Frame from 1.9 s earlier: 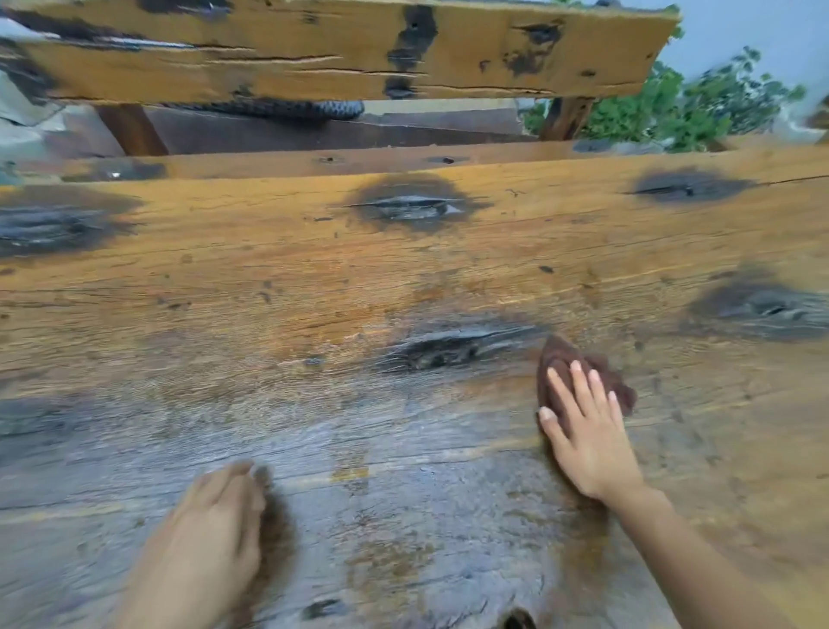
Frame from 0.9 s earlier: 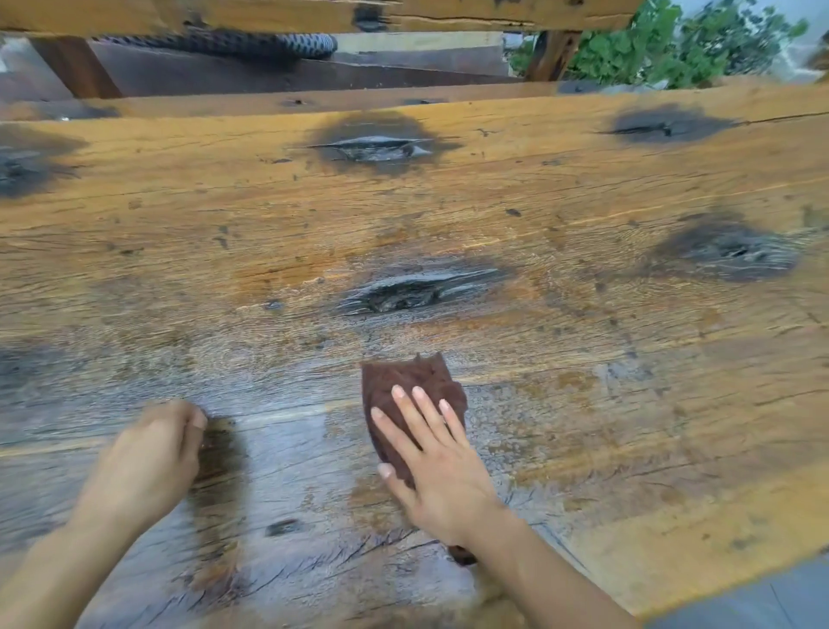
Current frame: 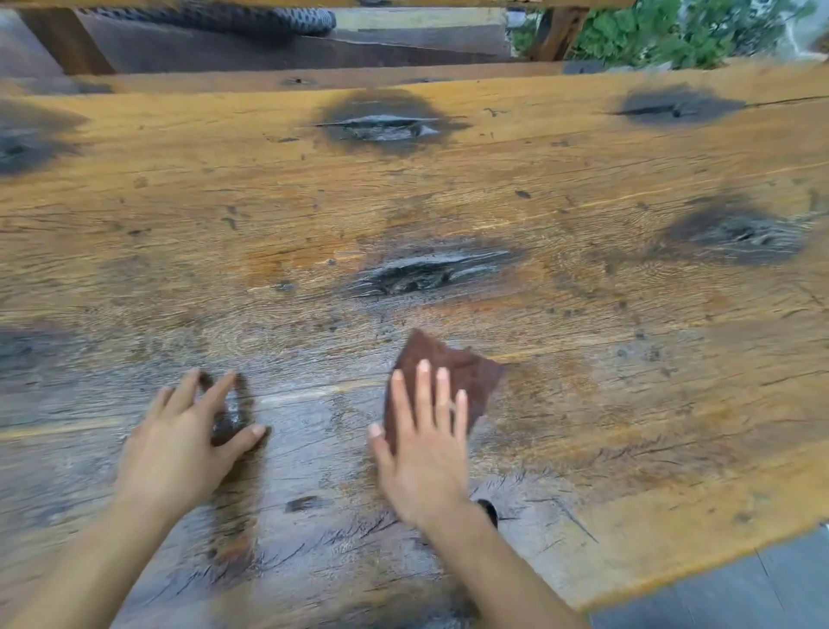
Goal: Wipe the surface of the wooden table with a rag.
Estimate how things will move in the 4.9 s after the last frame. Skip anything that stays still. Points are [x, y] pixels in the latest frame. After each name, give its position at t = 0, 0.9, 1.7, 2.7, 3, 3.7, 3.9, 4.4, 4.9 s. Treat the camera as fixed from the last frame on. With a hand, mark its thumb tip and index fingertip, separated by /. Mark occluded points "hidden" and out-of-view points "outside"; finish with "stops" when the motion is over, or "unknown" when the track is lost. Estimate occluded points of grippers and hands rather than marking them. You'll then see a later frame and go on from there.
brown rag: [438, 384] [602, 395] [482, 345] [449, 185] [515, 183] [127, 210] [207, 188] [515, 190] [596, 202]
left hand: [259, 426]/[224, 373] [353, 431]/[320, 369] [226, 432]/[220, 423] [244, 360]/[198, 272] [248, 362]/[206, 274] [229, 357]/[213, 299] [245, 362]/[209, 279] [247, 351]/[213, 281] [241, 273]/[229, 273]
right hand: [375, 420]/[403, 368] [572, 436]/[574, 387] [431, 382]/[446, 337] [419, 202]/[432, 177] [477, 196]/[501, 177] [88, 252]/[86, 212] [173, 226]/[172, 190] [487, 215]/[496, 190] [562, 220]/[580, 204]

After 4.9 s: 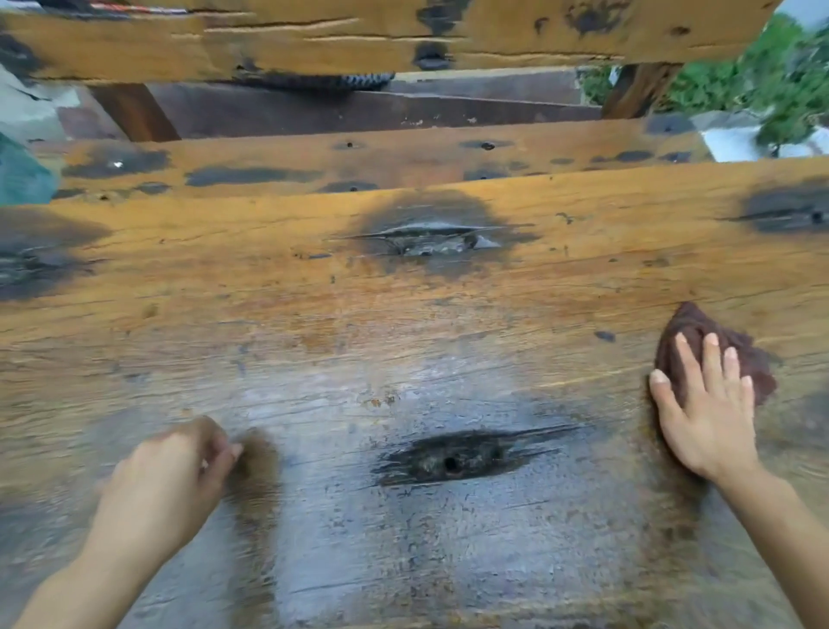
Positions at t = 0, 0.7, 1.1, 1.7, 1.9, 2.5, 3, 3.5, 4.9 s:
brown rag: [710, 355] [313, 273] [122, 291] hidden hidden hidden hidden [783, 271] [603, 181]
left hand: [236, 448]/[218, 459] [231, 476]/[179, 394] [183, 430]/[158, 413] unknown
right hand: [659, 377]/[682, 345] [256, 309]/[280, 262] [81, 345]/[80, 303] unknown

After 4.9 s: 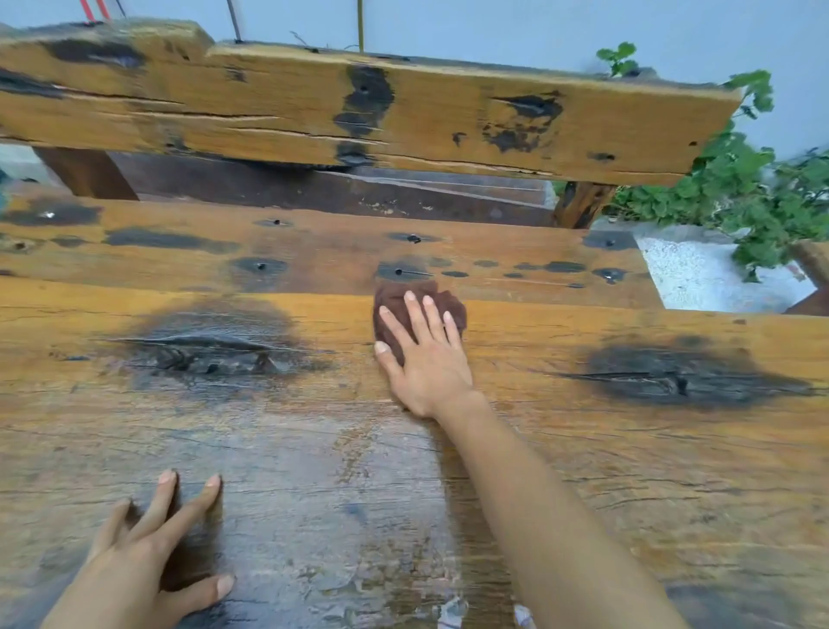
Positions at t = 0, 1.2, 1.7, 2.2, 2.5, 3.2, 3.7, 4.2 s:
brown rag: [418, 318] outside outside [392, 562] [376, 574] outside outside outside
left hand: [234, 574]/[209, 465] [236, 591]/[213, 478] outside outside outside outside outside outside
right hand: [383, 342]/[387, 307] outside outside outside/[367, 548] outside/[333, 549] outside outside outside

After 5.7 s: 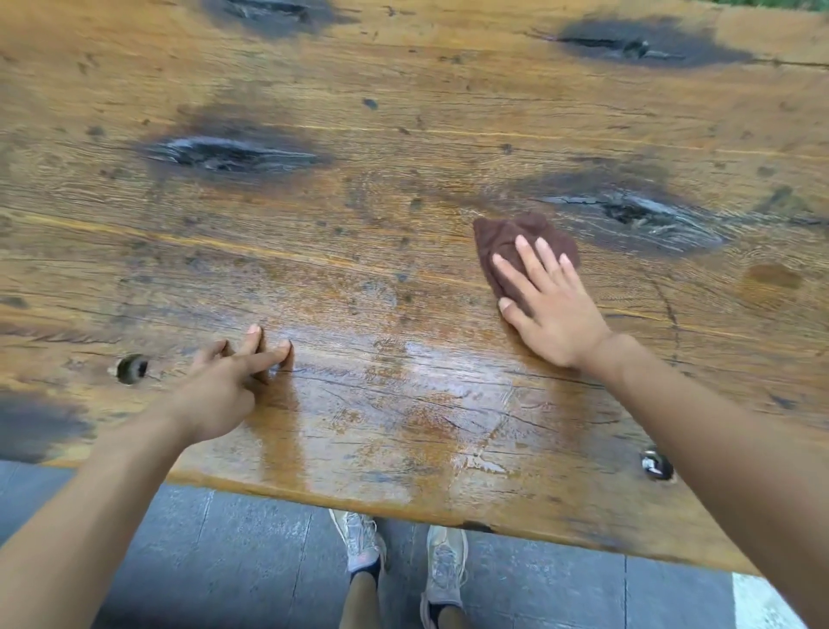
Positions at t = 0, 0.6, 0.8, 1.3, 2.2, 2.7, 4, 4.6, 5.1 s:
brown rag: [522, 257] [407, 435] [508, 342] [446, 247] [751, 306] [357, 248] [815, 281] [506, 262] [389, 336]
left hand: [229, 391]/[287, 345] [235, 393]/[290, 351] [270, 379]/[293, 346] [313, 308]/[314, 274] [361, 309]/[343, 220] [259, 310]/[210, 224] [472, 289]/[434, 225] [386, 289]/[378, 233] [264, 335]/[281, 286]
right hand: [504, 296]/[500, 256] [429, 507]/[394, 463] [513, 396]/[493, 352] [388, 277]/[413, 235] [689, 314]/[724, 305] [301, 295]/[319, 248] [771, 301]/[782, 275] [454, 303]/[468, 261] [367, 384]/[366, 336]

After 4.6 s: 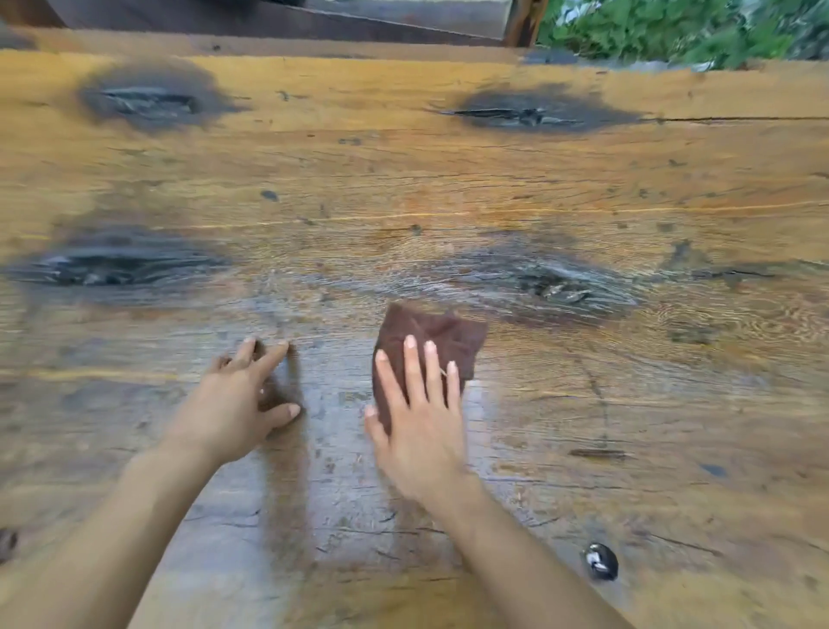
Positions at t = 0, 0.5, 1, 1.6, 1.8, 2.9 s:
brown rag: [424, 355] [302, 461] [607, 466] [474, 557] [735, 532] [266, 348]
left hand: [297, 405]/[284, 340] [154, 486]/[175, 419] [188, 508]/[212, 447] [286, 466]/[275, 453] [333, 440]/[322, 414] [223, 295]/[212, 266]
right hand: [372, 410]/[385, 357] [279, 526]/[276, 464] [542, 485]/[574, 438] outside/[452, 562] [705, 583]/[708, 525] [257, 408]/[234, 380]

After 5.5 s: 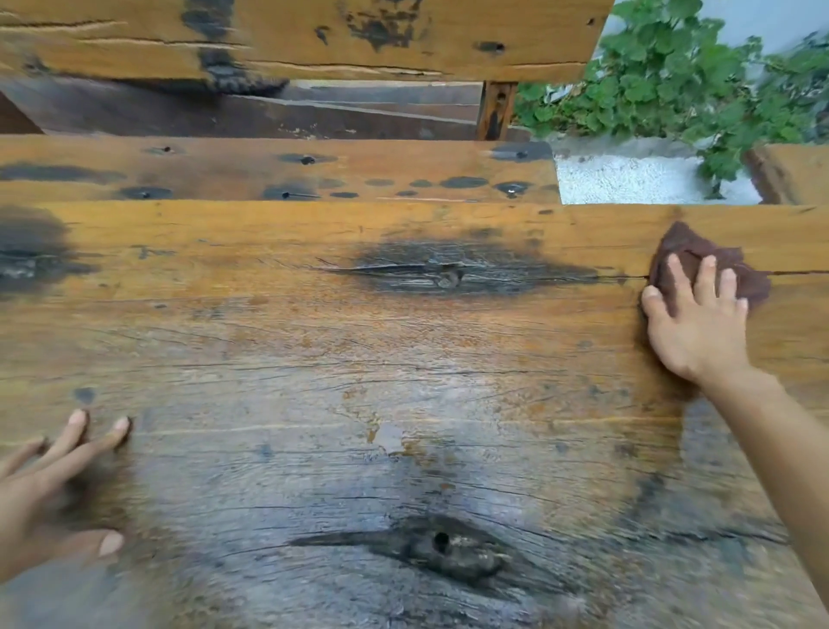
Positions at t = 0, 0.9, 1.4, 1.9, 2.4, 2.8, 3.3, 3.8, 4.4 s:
brown rag: [703, 272] [246, 408] [733, 418] [344, 410] [426, 407] outside outside outside outside
left hand: [144, 525]/[151, 413] [115, 551]/[120, 421] [116, 546]/[122, 419] [126, 536]/[120, 421] [157, 478]/[152, 457] [381, 450]/[360, 434] [439, 528]/[410, 473] outside outside
right hand: [650, 291]/[673, 264] [212, 475]/[216, 412] [674, 441]/[708, 408] [281, 474]/[302, 406] [394, 465]/[395, 403] [805, 452]/[810, 403] [803, 474]/[814, 418] outside outside

